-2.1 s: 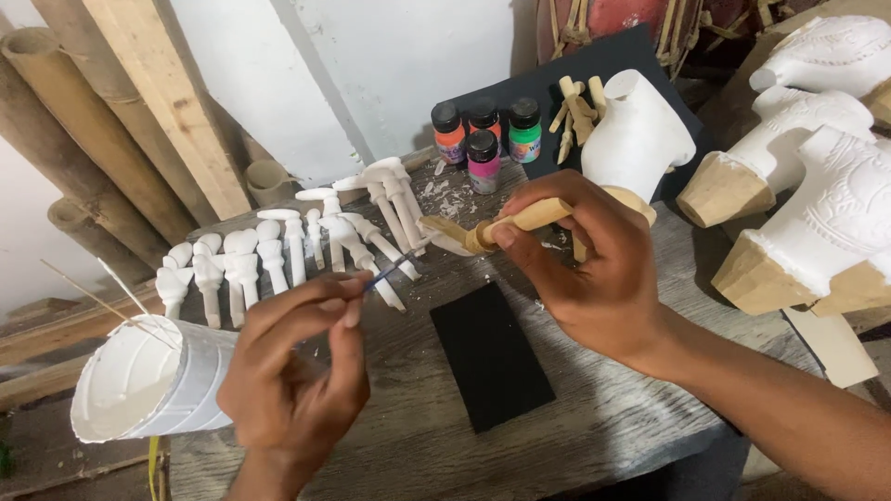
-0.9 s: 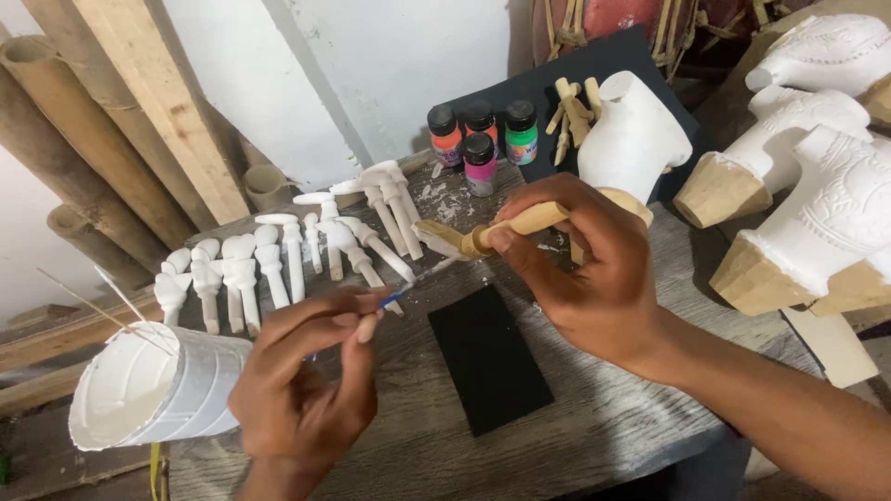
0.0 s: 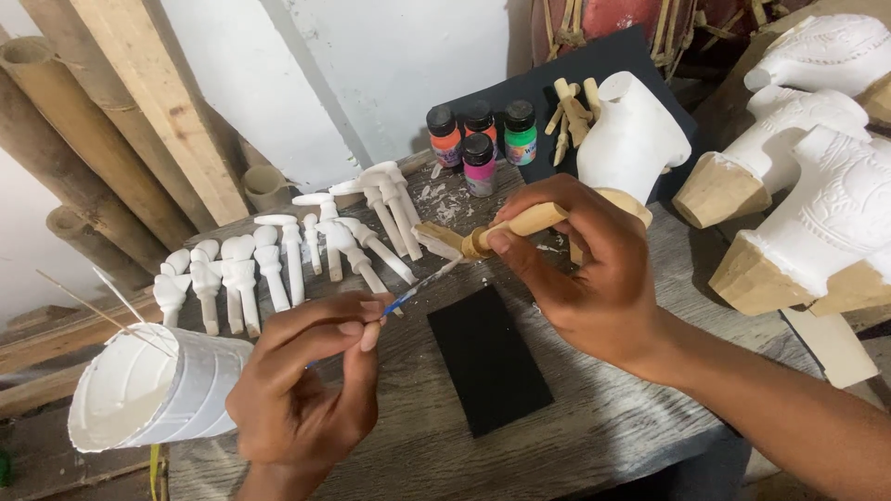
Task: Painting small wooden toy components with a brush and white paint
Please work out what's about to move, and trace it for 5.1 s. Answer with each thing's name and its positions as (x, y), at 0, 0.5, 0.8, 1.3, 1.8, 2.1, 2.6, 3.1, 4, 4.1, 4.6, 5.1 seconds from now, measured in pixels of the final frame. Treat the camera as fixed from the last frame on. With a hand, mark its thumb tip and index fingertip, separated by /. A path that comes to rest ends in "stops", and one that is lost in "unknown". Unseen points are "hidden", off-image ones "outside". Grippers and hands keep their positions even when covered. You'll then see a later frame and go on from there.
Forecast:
thin blue paintbrush: (387, 309) (359, 304) (380, 303) (382, 303) (362, 300) (357, 294) (353, 293) (323, 279) (321, 279) (313, 276) (341, 281) (304, 270)
left hand: (367, 328)/(353, 335) (341, 321)/(324, 332) (369, 320)/(347, 327) (368, 315)/(346, 324) (343, 308)/(326, 318) (341, 300)/(317, 309) (334, 301)/(310, 306) (298, 286)/(267, 296) (293, 286)/(258, 292) (284, 283)/(252, 293) (315, 290)/(285, 295) (278, 278)/(244, 280)
right hand: (500, 233)/(508, 221) (500, 231)/(507, 220) (500, 231)/(507, 220) (496, 232)/(508, 221) (496, 238)/(500, 226) (492, 236)/(503, 225) (493, 244)/(501, 230) (496, 242)/(501, 230) (497, 246)/(502, 233) (493, 242)/(501, 231) (485, 253)/(489, 236) (484, 258)/(487, 239)

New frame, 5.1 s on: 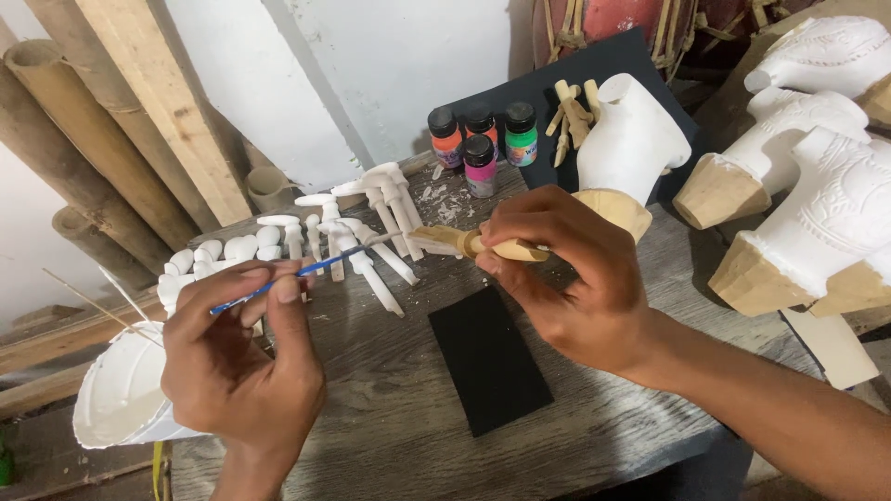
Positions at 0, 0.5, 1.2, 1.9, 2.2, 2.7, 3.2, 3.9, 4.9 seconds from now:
thin blue paintbrush: (306, 270) (344, 282) (304, 275) (328, 275) (305, 271) (343, 279) (311, 273) (333, 273) (325, 272)
left hand: (281, 278)/(247, 280) (318, 290)/(291, 291) (278, 284)/(241, 291) (300, 282)/(272, 283) (280, 276)/(257, 284) (315, 289)/(289, 291) (284, 277)/(265, 284) (302, 283)/(281, 281) (295, 279)/(266, 257)
right hand: (484, 259)/(487, 240) (479, 266)/(486, 246) (483, 266)/(486, 244) (483, 264)/(486, 246) (485, 260)/(489, 244) (476, 273)/(482, 251) (474, 275)/(476, 254) (472, 278)/(476, 257) (480, 274)/(479, 253)

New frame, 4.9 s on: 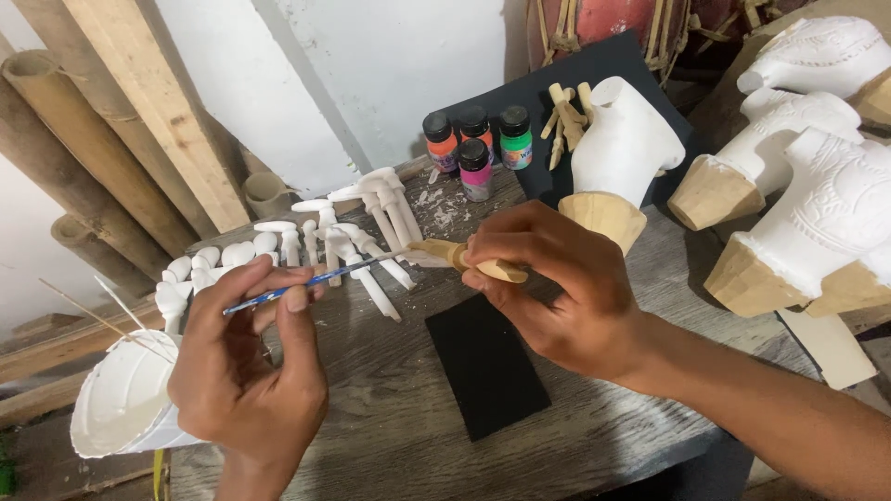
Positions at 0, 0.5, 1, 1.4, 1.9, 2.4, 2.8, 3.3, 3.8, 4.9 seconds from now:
thin blue paintbrush: (317, 278) (327, 286) (310, 294) (342, 292) (344, 301) (321, 296) (332, 285) (341, 289) (356, 303) (356, 303)
carved wooden puppet arm: (466, 257) (469, 257) (473, 255) (478, 250) (480, 249) (478, 249) (479, 249) (480, 248) (484, 244) (494, 231)
left hand: (288, 286)/(259, 264) (294, 298)/(273, 285) (277, 310)/(243, 315) (321, 300)/(301, 297) (328, 311)/(309, 304) (303, 306)/(269, 302) (309, 293)/(284, 291) (321, 296)/(300, 295) (336, 312)/(314, 312) (329, 312)/(308, 312)
right hand: (472, 278)/(471, 258) (471, 276)/(473, 256) (474, 264)/(482, 248) (483, 250)/(494, 236) (483, 252)/(491, 236) (483, 252)/(491, 239) (483, 251)/(491, 238) (482, 246)/(494, 236) (490, 244)/(495, 232) (506, 221)/(515, 206)

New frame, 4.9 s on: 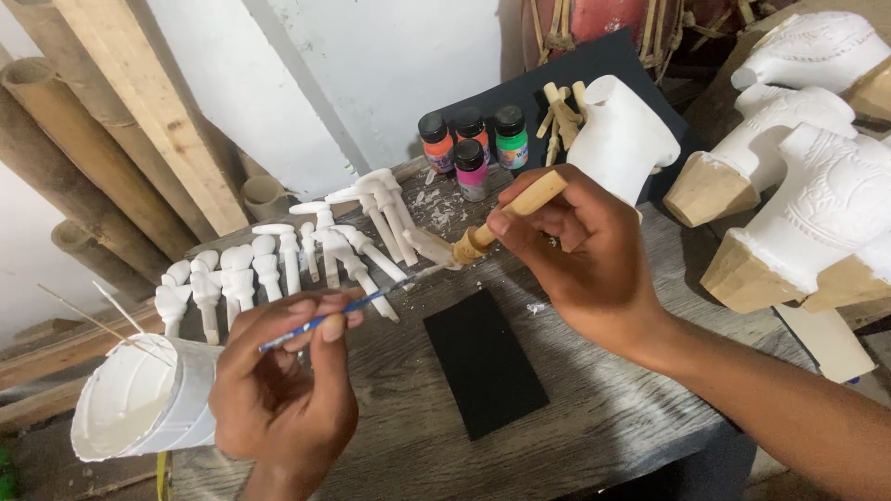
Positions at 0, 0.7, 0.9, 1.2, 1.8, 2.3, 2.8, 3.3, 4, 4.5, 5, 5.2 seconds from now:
thin blue paintbrush: (351, 306) (327, 297) (325, 305) (342, 306) (350, 313) (337, 313) (345, 310) (337, 311) (337, 297) (334, 309) (304, 310) (334, 301)
left hand: (324, 315)/(303, 315) (304, 307)/(272, 304) (294, 320)/(263, 320) (318, 315)/(293, 317) (326, 322)/(304, 316) (310, 324)/(280, 322) (319, 321)/(293, 321) (309, 322)/(282, 320) (305, 308)/(278, 298) (307, 321)/(286, 312) (267, 319)/(245, 320) (303, 310)/(275, 300)

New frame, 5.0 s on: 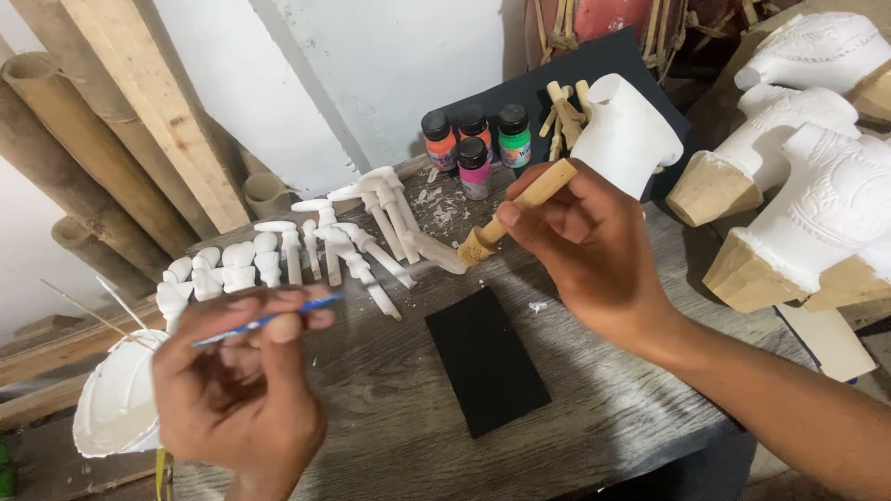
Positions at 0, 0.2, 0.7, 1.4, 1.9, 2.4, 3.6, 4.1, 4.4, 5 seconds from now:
thin blue paintbrush: (309, 306) (339, 297) (331, 304) (290, 277) (280, 274) (298, 270) (318, 297) (347, 299) (356, 300) (282, 302)
carved wooden puppet arm: (493, 231) (495, 228) (496, 228) (498, 228) (497, 230) (497, 230) (495, 211) (498, 208) (501, 206) (494, 217)
left hand: (272, 315)/(251, 316) (308, 306)/(281, 296) (298, 311)/(270, 308) (252, 291)/(216, 291) (242, 289)/(204, 294) (260, 283)/(225, 281) (276, 309)/(241, 305) (310, 307)/(281, 294) (321, 308)/(300, 292) (242, 310)/(202, 298)
right hand: (507, 213)/(512, 203) (508, 211)/(516, 196) (509, 211)/(515, 201) (513, 212)/(518, 198) (509, 214)/(516, 204) (511, 212)/(516, 200) (515, 210)/(524, 151) (526, 201)/(534, 149) (529, 199)/(541, 148) (505, 209)/(523, 168)

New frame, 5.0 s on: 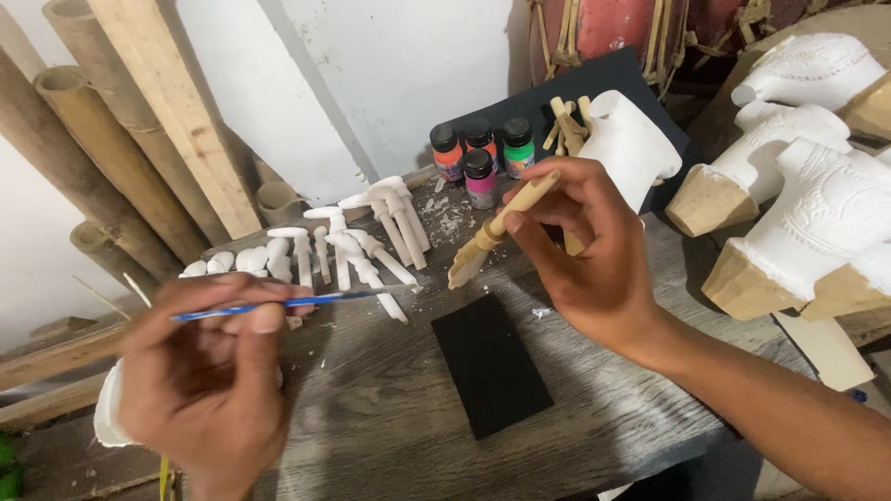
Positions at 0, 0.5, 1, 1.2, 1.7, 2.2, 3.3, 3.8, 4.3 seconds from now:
thin blue paintbrush: (298, 301) outside (158, 398) (163, 395) (54, 376) (57, 380) (336, 247) (354, 258) (369, 275)
carved wooden puppet arm: (498, 224) (494, 235) (501, 239) (500, 240) (496, 238) (497, 237) (503, 224) (488, 235) (477, 247)
left hand: (261, 307)/(225, 295) outside (165, 408)/(161, 409) (140, 391)/(144, 369) (5, 371)/outside (12, 373)/outside (287, 249)/(269, 238) (314, 265)/(294, 253) (344, 282)/(326, 271)
right hand: (509, 216)/(526, 178) (504, 229)/(522, 188) (509, 232)/(526, 189) (511, 228)/(530, 189) (504, 233)/(522, 190) (507, 230)/(525, 190) (514, 218)/(534, 178) (509, 232)/(518, 193) (494, 251)/(494, 214)

